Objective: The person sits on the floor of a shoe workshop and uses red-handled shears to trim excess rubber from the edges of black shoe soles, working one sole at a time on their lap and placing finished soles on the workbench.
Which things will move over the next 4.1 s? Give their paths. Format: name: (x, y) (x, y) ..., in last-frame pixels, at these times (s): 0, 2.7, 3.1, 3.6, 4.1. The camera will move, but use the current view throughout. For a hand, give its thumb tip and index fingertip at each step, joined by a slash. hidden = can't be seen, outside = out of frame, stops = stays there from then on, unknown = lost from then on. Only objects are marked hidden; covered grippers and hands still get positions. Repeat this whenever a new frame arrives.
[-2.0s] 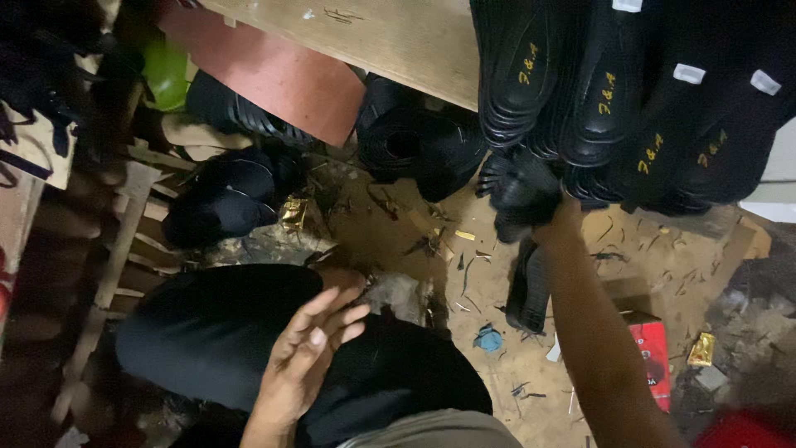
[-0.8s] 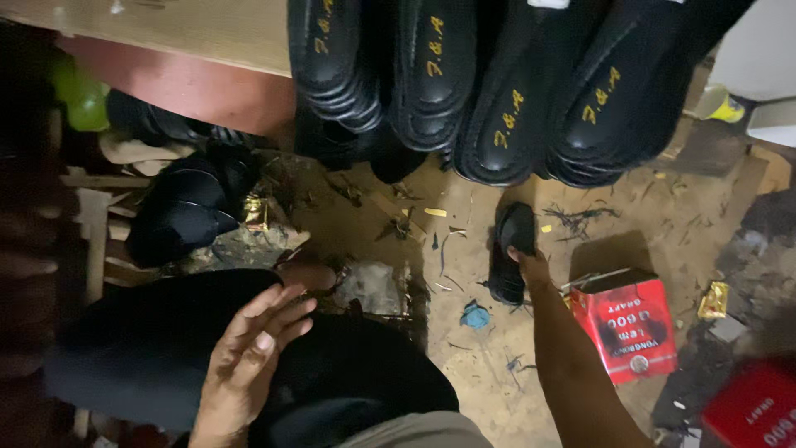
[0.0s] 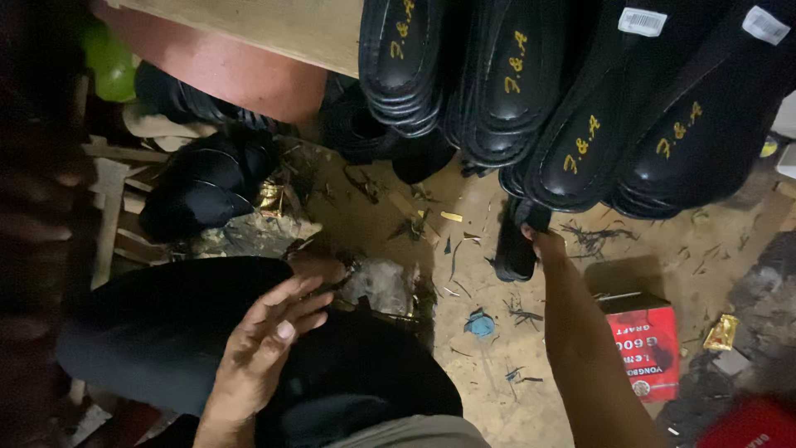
red-handled shears: hidden outside outside (155, 324) (152, 336)
left hand: (286, 318)/(301, 278) outside outside outside outside
right hand: (509, 207)/(524, 215) outside outside (180, 349)/(171, 325) (166, 352)/(171, 333)

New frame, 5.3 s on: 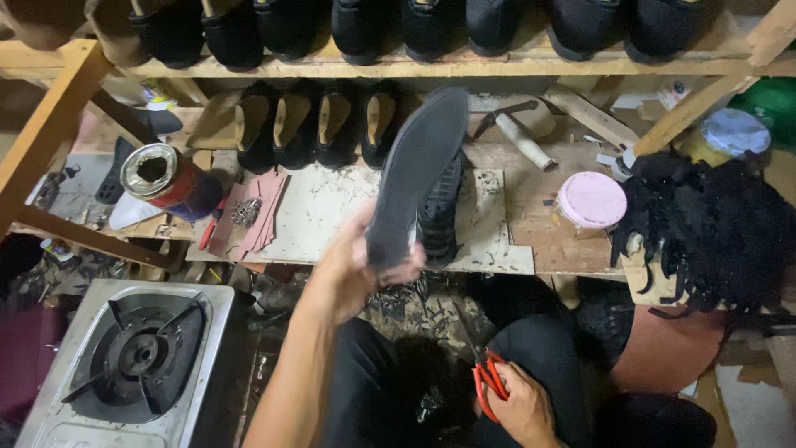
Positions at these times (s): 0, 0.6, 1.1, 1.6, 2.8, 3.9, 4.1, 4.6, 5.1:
black rubber shoe sole: (414, 177) (395, 349) (391, 367) (392, 374) (390, 375) (394, 380) (391, 381) (395, 388) (388, 388)
red-handled shears: (481, 361) (476, 388) (450, 406) (451, 418) (443, 401) (443, 399) (450, 401) (444, 395) (458, 403)
left hand: (368, 253)/(406, 217) (386, 346)/(386, 321) (372, 364)/(375, 340) (373, 371)/(378, 350) (371, 373)/(379, 358) (377, 377)/(384, 360) (374, 379)/(381, 364) (382, 387)/(392, 375) (382, 383)/(388, 379)
right hand: (486, 383)/(488, 369) (458, 419)/(472, 404) (437, 446)/(455, 399) outside/(454, 413) (432, 446)/(447, 400) (433, 438)/(449, 395) (439, 439)/(457, 407) (433, 443)/(448, 392) outside/(464, 405)

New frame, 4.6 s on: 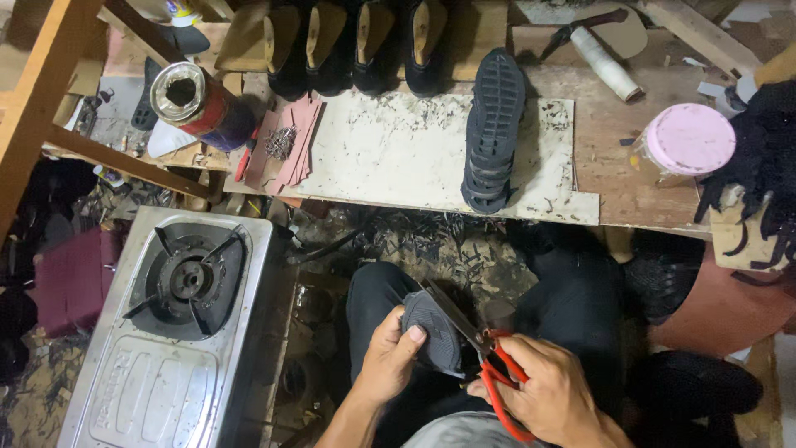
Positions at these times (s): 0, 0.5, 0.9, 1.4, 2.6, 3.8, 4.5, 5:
black rubber shoe sole: (432, 332) (425, 332) (413, 335) (414, 349) (428, 374) (394, 293) (395, 305) (396, 310)
red-handled shears: (484, 345) (498, 354) (520, 360) (516, 370) (523, 391) (490, 352) (481, 352) (495, 357)
left hand: (419, 330)/(428, 319) (420, 327)/(426, 324) (404, 334)/(409, 331) (409, 349)/(413, 343) (419, 379)/(422, 368) (399, 309)/(383, 273) (403, 326)/(389, 286) (392, 314)/(392, 293)
right hand: (470, 389)/(489, 343) (493, 399)/(505, 356) (517, 406)/(522, 349) (525, 422)/(524, 368) outside/(541, 410) (482, 398)/(493, 340) (482, 397)/(491, 347) (494, 397)/(498, 343)

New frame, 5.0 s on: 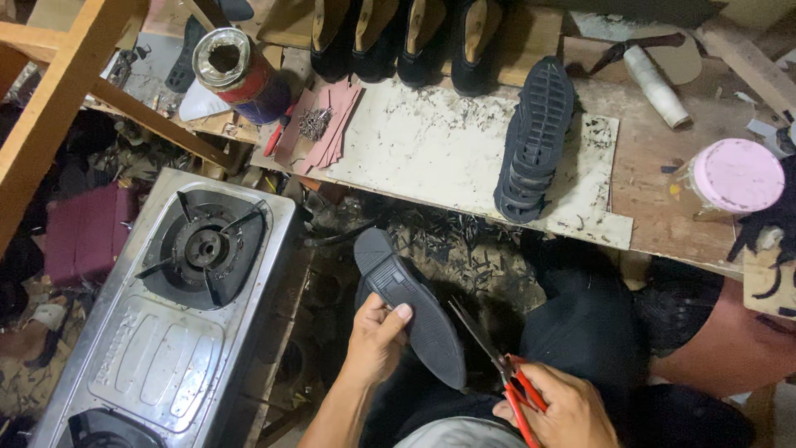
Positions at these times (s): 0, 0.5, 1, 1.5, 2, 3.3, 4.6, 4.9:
black rubber shoe sole: (412, 307) (420, 319) (429, 322) (435, 334) (436, 326) (436, 348) (373, 292) (366, 282)
red-handled shears: (505, 367) (493, 375) (492, 376) (492, 360) (489, 365) (505, 375) (488, 354) (483, 355)
left hand: (407, 311)/(409, 290) (421, 327)/(420, 298) (431, 332)/(432, 302) (421, 306)/(413, 275) (406, 303)/(418, 283) (430, 348)/(443, 334) (376, 316)/(375, 278) (391, 329)/(390, 293)
right hand: (500, 407)/(510, 354) (487, 415)/(496, 360) (489, 404)/(496, 372) (478, 395)/(494, 366) (479, 398)/(491, 361) (504, 428)/(518, 367) (482, 397)/(491, 341) (478, 403)/(488, 343)

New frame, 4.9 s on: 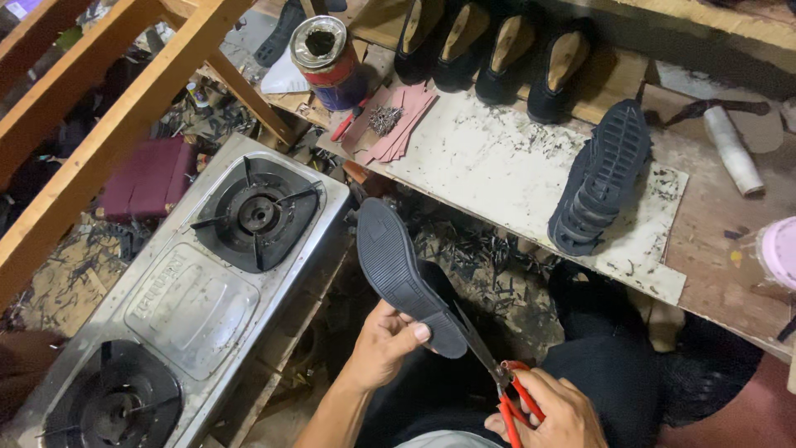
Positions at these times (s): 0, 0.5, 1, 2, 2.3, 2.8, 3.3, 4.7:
black rubber shoe sole: (408, 279) (420, 292) (434, 305) (436, 320) (442, 335) (447, 332) (456, 348) (460, 359)
red-handled shears: (502, 377) (519, 397) (506, 402) (501, 415) (497, 413) (499, 411) (497, 404) (495, 392)
left hand: (425, 329)/(428, 295) (421, 317)/(431, 299) (442, 343)/(444, 313) (442, 337)/(446, 315) (451, 345)/(455, 326) (449, 338)/(454, 320) (457, 352)/(464, 333) (459, 369)/(466, 355)
right hand: (490, 424)/(510, 367) (510, 439)/(521, 390) (498, 435)/(507, 394) outside/(494, 420) (489, 439)/(495, 416) (478, 439)/(486, 407) (480, 422)/(491, 406) (488, 411)/(499, 395)

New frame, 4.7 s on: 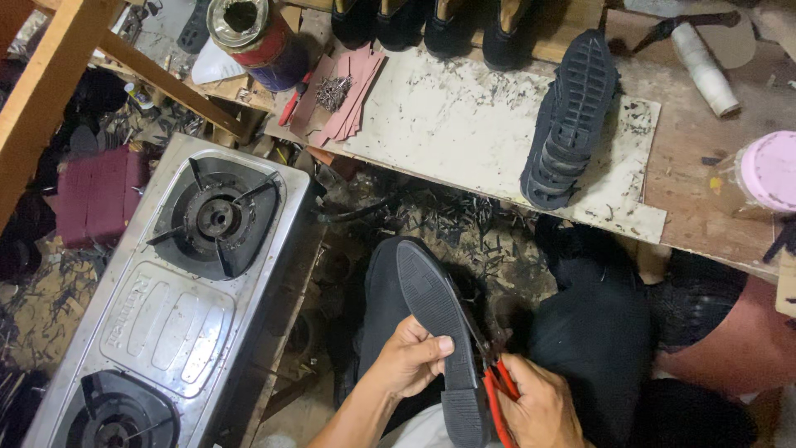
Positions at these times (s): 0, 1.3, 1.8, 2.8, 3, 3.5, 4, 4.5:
black rubber shoe sole: (448, 332) (435, 327) (431, 326) (449, 320) (442, 311) (433, 341) (423, 355) (413, 369)
red-handled shears: (489, 357) (494, 362) (495, 353) (492, 353) (514, 329) (526, 333) (530, 343) (538, 371)
left hand: (448, 342)/(454, 327) (425, 324)/(430, 302) (411, 311)/(428, 290) (434, 297)/(435, 265) (429, 306)/(435, 279) (431, 326)/(442, 299) (424, 340)/(444, 318) (415, 357)/(440, 339)
right hand: (483, 377)/(493, 359) (483, 393)/(500, 353) (483, 391)/(501, 342) (469, 384)/(480, 362) (500, 364)/(528, 335) (524, 378)/(535, 355) (531, 389)/(557, 340) (553, 411)/(557, 355)

